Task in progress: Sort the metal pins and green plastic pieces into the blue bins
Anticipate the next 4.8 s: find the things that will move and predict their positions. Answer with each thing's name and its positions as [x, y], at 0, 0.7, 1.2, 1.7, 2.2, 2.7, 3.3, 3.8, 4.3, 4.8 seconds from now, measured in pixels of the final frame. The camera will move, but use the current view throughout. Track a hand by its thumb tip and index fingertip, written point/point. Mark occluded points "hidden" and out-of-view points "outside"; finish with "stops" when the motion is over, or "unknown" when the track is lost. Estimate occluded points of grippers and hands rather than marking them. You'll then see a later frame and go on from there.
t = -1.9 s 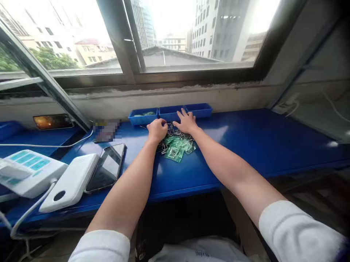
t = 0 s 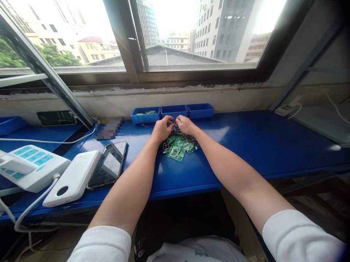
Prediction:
small metal pin: hidden hidden hidden hidden hidden hidden [173, 120] [172, 121] [179, 107] hidden
left hand: [174, 125]/[174, 120] [172, 122]/[170, 117] [169, 124]/[169, 121] [171, 127]/[171, 126] [171, 129]/[172, 129] [172, 129]/[173, 131] [172, 124]/[175, 120] [171, 120]/[173, 124] [166, 121]/[169, 121] [168, 124]/[170, 124]
right hand: [176, 120]/[175, 123] [177, 116]/[175, 118] [189, 119]/[192, 110] [176, 126]/[180, 122] [176, 128]/[177, 130] [175, 129]/[176, 130] [174, 122]/[174, 123] [172, 121]/[173, 122] [177, 123]/[178, 110] [175, 126]/[176, 112]

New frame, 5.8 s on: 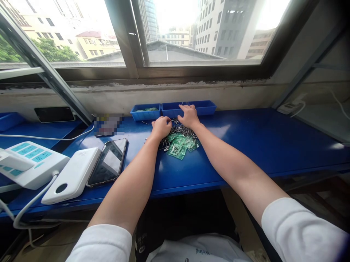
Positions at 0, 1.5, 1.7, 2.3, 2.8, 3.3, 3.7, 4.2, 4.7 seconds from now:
small metal pin: hidden hidden hidden hidden hidden [175, 117] [174, 117] [180, 103] hidden
left hand: [170, 122]/[172, 122] [167, 122]/[168, 122] [167, 123]/[168, 123] [169, 125]/[171, 126] [172, 125]/[172, 128] [174, 121]/[174, 115] [173, 119]/[174, 120] [167, 117]/[169, 115] [169, 121]/[169, 119]
right hand: [179, 116]/[179, 106] [193, 116]/[190, 114] [188, 120]/[186, 117] [184, 119]/[182, 120] [184, 122]/[183, 123] [177, 117]/[177, 119] [175, 117]/[175, 118] [178, 117]/[179, 104] [175, 118]/[178, 108]

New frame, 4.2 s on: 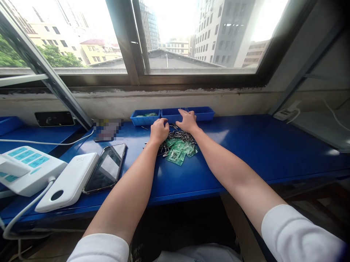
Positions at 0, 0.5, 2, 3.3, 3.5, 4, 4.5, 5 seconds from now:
small metal pin: hidden hidden hidden [172, 122] [173, 123] [175, 121] [195, 108] hidden
left hand: [167, 123]/[168, 120] [168, 126]/[169, 124] [171, 131]/[172, 133] [171, 118]/[171, 119] [170, 117]/[171, 120] [171, 119]/[171, 122] [168, 128]/[167, 127] [170, 129]/[169, 129]
right hand: [177, 122]/[179, 110] [175, 124]/[178, 114] [176, 129]/[177, 130] [172, 126]/[173, 124] [173, 124]/[175, 124] [180, 119]/[177, 121] [192, 121]/[194, 112] [186, 123]/[187, 114]

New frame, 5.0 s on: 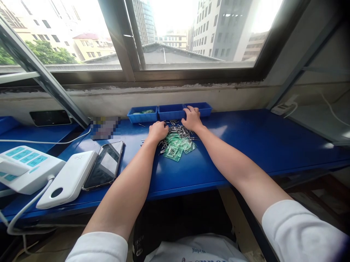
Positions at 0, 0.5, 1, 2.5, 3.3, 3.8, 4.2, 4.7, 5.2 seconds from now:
small metal pin: hidden hidden [172, 124] [178, 111] [191, 105] hidden hidden hidden hidden
left hand: [167, 126]/[166, 126] [168, 127]/[170, 128] [169, 128]/[173, 126] [166, 121]/[166, 118] [166, 126]/[164, 126] [166, 127]/[166, 127] stops
right hand: [183, 119]/[184, 110] [171, 127]/[172, 128] [172, 127]/[171, 128] [178, 115]/[176, 111] [190, 116]/[191, 106] [190, 118]/[191, 108] [189, 117]/[190, 107] [179, 121]/[178, 109] [177, 126]/[177, 127]

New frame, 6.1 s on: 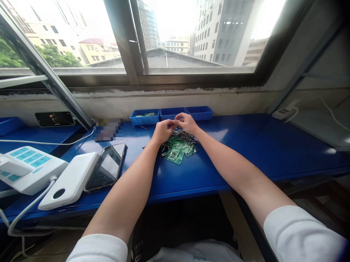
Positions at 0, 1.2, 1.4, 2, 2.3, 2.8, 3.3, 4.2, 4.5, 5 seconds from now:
small metal pin: [174, 121] [196, 109] hidden hidden hidden hidden hidden hidden hidden hidden
left hand: [177, 125]/[177, 124] [166, 125]/[166, 123] [167, 127]/[166, 124] [170, 130]/[168, 130] [170, 128]/[168, 127] [175, 124]/[175, 127] [170, 124]/[172, 125] [169, 130]/[167, 127] [171, 130]/[168, 129] [173, 131]/[173, 132]
right hand: [172, 121]/[176, 120] [191, 123]/[194, 112] [190, 121]/[192, 111] [180, 128]/[181, 130] [178, 122]/[179, 125] [174, 118]/[177, 121] [175, 122]/[174, 122] [189, 123]/[193, 112] [180, 124]/[180, 118] [176, 130]/[175, 130]

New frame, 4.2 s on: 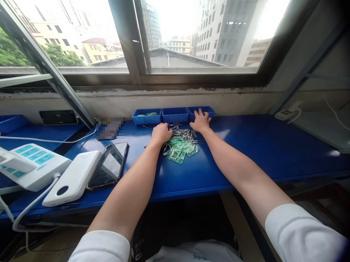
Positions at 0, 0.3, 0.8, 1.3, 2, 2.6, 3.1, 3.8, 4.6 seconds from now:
small metal pin: hidden hidden hidden [176, 128] [175, 122] [177, 117] hidden hidden hidden
left hand: [171, 129]/[169, 126] [173, 129]/[170, 128] [174, 130]/[175, 132] [174, 131]/[175, 131] [176, 125]/[176, 126] [172, 122]/[171, 120] [167, 123]/[168, 122] [173, 130]/[173, 131] [173, 130]/[173, 131]
right hand: [191, 123]/[195, 112] [181, 123]/[182, 117] [177, 130]/[177, 130] [178, 129]/[177, 128] [174, 120]/[177, 122] [178, 114]/[177, 121] [177, 121]/[179, 114] [176, 130]/[177, 130] [177, 129]/[176, 128]

